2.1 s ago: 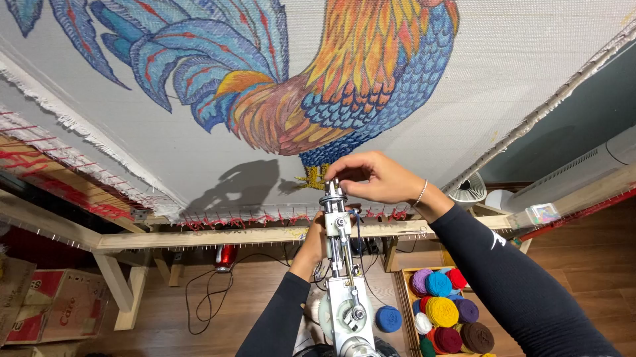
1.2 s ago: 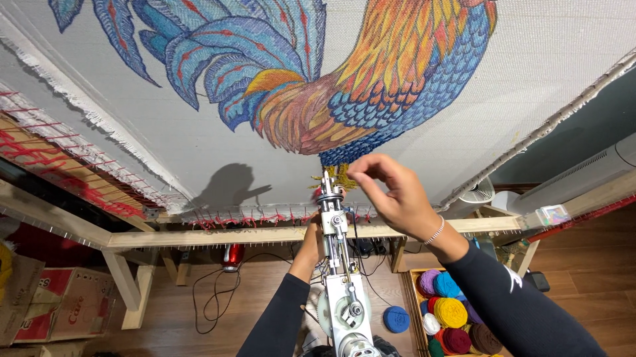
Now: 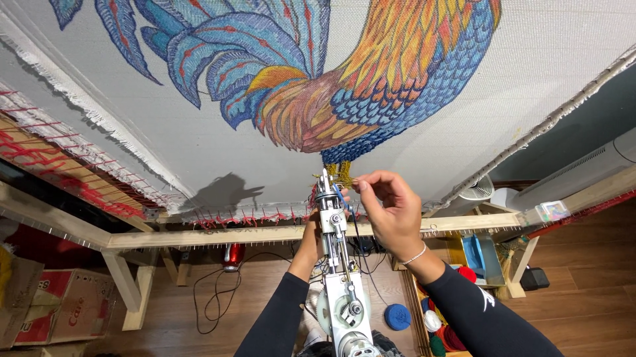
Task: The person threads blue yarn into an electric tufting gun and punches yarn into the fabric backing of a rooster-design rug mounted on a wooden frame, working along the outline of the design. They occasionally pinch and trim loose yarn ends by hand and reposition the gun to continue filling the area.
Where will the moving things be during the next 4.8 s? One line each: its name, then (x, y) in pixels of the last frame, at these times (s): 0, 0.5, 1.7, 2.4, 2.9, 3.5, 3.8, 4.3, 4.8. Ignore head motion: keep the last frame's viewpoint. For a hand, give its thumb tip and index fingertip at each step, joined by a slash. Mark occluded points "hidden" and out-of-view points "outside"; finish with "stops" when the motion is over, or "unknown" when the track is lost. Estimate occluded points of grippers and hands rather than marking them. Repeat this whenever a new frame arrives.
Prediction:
wire yarn threader with tassel: (318, 191) hidden (355, 208) (385, 253) (398, 274) (459, 193) (456, 168) (450, 168) (478, 180)
blue yarn strand: (337, 192) (337, 188) (345, 189) (367, 209) (370, 214) (331, 200) (330, 198) (322, 197) (354, 213)
left hand: (330, 202)/(343, 189) (324, 206)/(340, 202) (354, 218)/(357, 211) (355, 219)/(358, 212) (339, 207)/(351, 208) (342, 219)/(339, 219) (349, 218)/(338, 228) (331, 217)/(334, 220) (321, 208)/(329, 211)
right hand: (364, 186)/(365, 181) (348, 187)/(352, 176) (343, 192)/(337, 194) (392, 219)/(388, 223) (381, 217)/(377, 216) (490, 139)/(491, 138) (498, 135)/(500, 137) (465, 148)/(479, 151) (365, 235)/(356, 232)

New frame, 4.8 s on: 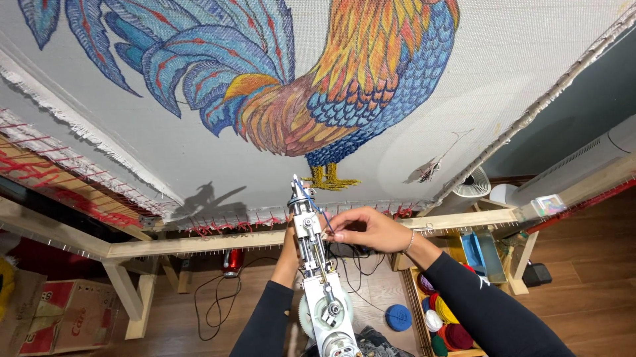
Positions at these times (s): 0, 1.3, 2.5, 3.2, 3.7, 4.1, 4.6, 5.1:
electric tufting gun: (322, 285) (327, 284) (404, 254) (393, 241) (390, 238) (388, 235) (405, 231) (426, 234)
blue yarn strand: (326, 217) (346, 197) (466, 207) (485, 212) (444, 199) (403, 185) (336, 164) (347, 176)
left hand: (301, 213)/(310, 216) (333, 218)/(326, 227) (346, 200)/(341, 210) (332, 195)/(327, 203) (327, 196)/(322, 203) (326, 196)/(324, 203) (340, 206)/(339, 203) (360, 214)/(360, 220)
right hand: (336, 238)/(329, 236) (352, 196)/(348, 191) (589, 261)/(578, 262) outside/(626, 275) unknown

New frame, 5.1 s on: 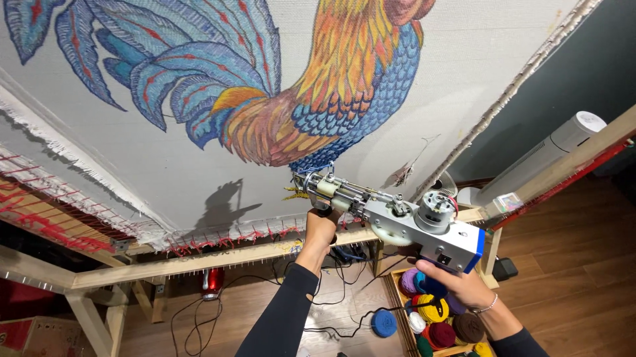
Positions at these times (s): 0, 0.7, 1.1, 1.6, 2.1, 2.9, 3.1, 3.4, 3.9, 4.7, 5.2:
electric tufting gun: (399, 218) (431, 230) (427, 230) (392, 229) (376, 229) (373, 228) (373, 229) (371, 228) (365, 217) (368, 205) (374, 202)
blue yarn strand: (324, 170) (342, 173) (356, 157) (339, 186) (329, 181) (329, 180) (328, 180) (327, 179) (325, 170) (331, 162) hidden
left hand: (339, 205)/(339, 211) (357, 217)/(360, 220) (357, 207)/(342, 223) (337, 201)/(314, 206) (327, 197)/(304, 200) (327, 196)/(302, 197) (327, 196)/(301, 196) (326, 196)/(300, 194) (323, 185)/(299, 182) (324, 176)/(297, 165) (329, 175)/(331, 148)
right hand: (425, 267)/(425, 257) (457, 276)/(457, 277) (434, 281)/(424, 269) (377, 280)/(368, 262) (359, 275)/(351, 257) (356, 276)/(348, 256) (356, 275)/(348, 255) (355, 274)/(348, 255) (346, 258)/(340, 240) (344, 236)/(343, 230) (350, 237)/(348, 229)

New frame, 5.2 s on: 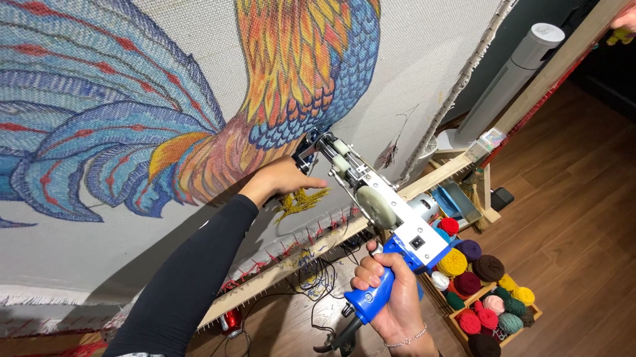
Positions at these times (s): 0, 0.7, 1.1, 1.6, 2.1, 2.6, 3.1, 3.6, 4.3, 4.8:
electric tufting gun: (386, 202) (391, 198) (386, 200) (391, 204) (436, 212) (472, 198) (503, 195) (494, 200) (464, 211) (434, 215)
blue yarn strand: hidden hidden (347, 128) (348, 127) (370, 136) (394, 122) (422, 118) (412, 126) (372, 144) (356, 146)
left hand: (325, 187)/(313, 154) (329, 186)/(300, 181) (328, 184)/(293, 180) (339, 183)/(314, 186) (383, 186)/(383, 184) (400, 177)/(399, 176) (333, 146)/(338, 149) (334, 149)/(337, 151) (390, 205)/(389, 194) (357, 212)/(358, 217)
right hand: (378, 256)/(372, 246) (383, 254)/(370, 240) (375, 255)/(371, 246) (384, 256)/(377, 239) (446, 265)/(435, 249) (489, 257)/(482, 259) (516, 257)/(510, 251) (511, 260)/(505, 257) (489, 274)/(465, 252) (444, 278)/(424, 257)

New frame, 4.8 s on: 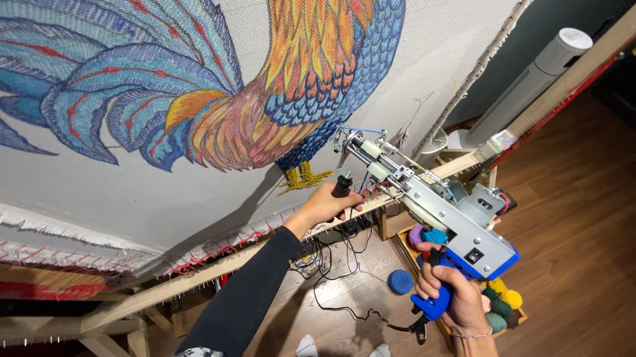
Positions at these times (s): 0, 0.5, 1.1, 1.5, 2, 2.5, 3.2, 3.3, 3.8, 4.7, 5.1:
electric tufting gun: (435, 208) (403, 207) (393, 211) (385, 210) (376, 199) (379, 194) (385, 183) (385, 182) (386, 181) (421, 198) (481, 195)
blue yarn strand: (366, 131) (336, 172) (323, 173) (317, 171) (312, 159) (316, 154) hidden hidden hidden (369, 112) (412, 101)
left hand: (359, 197)/(359, 203) (325, 193)/(324, 199) (314, 191)/(306, 201) (308, 187)/(299, 196) (300, 170)/(293, 174) (300, 165)/(290, 166) (307, 161)/(299, 164) (308, 160)/(302, 165) (313, 158)/(307, 165) (358, 172)/(354, 148) (411, 164)/(413, 166)
right hand: (437, 270)/(420, 248) (399, 267)/(381, 248) (390, 268)/(372, 248) (382, 265)/(365, 245) (365, 245)/(351, 225) (370, 235)/(360, 227) (370, 230)/(362, 220) (369, 232)/(358, 219) (369, 231)/(364, 223) (417, 252)/(410, 252) (480, 249)/(477, 259)

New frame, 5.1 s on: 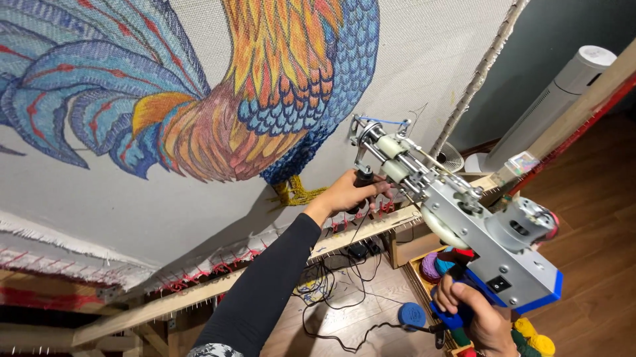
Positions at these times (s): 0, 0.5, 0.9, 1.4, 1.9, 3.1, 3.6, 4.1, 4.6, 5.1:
electric tufting gun: (459, 222) (483, 216) (484, 212) (480, 218) (459, 219) (366, 221) (358, 221) (355, 221) (346, 215) (340, 201)
blue yarn strand: (385, 121) (403, 113) (400, 119) (379, 133) (363, 141) (296, 184) (290, 184) (287, 183) (282, 175) (280, 164)
left hand: (385, 186)/(391, 189) (301, 138)/(308, 140) (344, 196)/(338, 191) (389, 210)/(392, 191) (384, 205)/(382, 204) (289, 201)/(283, 210) (281, 201)/(277, 211) (278, 201)/(274, 211) (271, 189)/(268, 195) (269, 177)/(259, 184)
right hand: (456, 284)/(453, 295) (488, 282)/(477, 280) (493, 279)/(475, 270) (503, 285)/(480, 248) (481, 284)/(461, 255) (368, 286)/(348, 263) (360, 287)/(340, 265) (356, 287)/(336, 264) (341, 277)/(323, 254) (326, 259)/(316, 248)

